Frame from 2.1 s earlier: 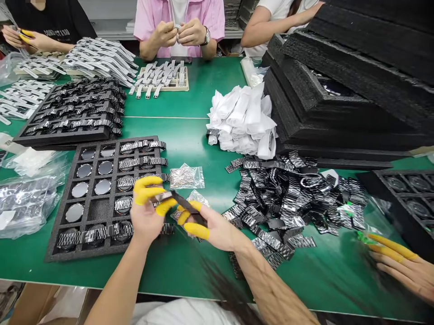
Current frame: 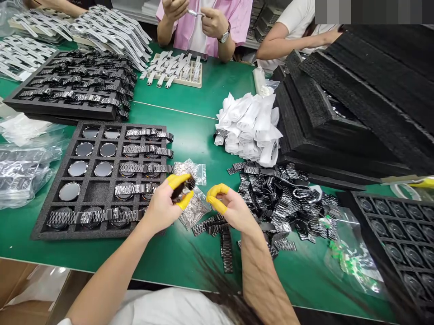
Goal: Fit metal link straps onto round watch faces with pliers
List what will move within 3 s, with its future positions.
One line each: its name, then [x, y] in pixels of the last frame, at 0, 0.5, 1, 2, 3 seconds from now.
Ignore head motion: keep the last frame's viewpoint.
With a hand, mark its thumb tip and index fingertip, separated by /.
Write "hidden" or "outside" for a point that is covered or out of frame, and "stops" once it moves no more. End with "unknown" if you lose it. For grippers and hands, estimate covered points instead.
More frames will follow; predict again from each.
round black watch with metal link strap: [180, 190] [191, 201] [191, 206] [190, 199] [194, 200]
left hand: [190, 193]/[190, 178] [187, 204]/[200, 183] [199, 213]/[208, 193] [175, 198]/[200, 186] [195, 201]/[207, 189]
right hand: [205, 199]/[209, 201] [209, 195]/[211, 187] [210, 202]/[219, 192] [194, 204]/[190, 211] [199, 196]/[198, 204]

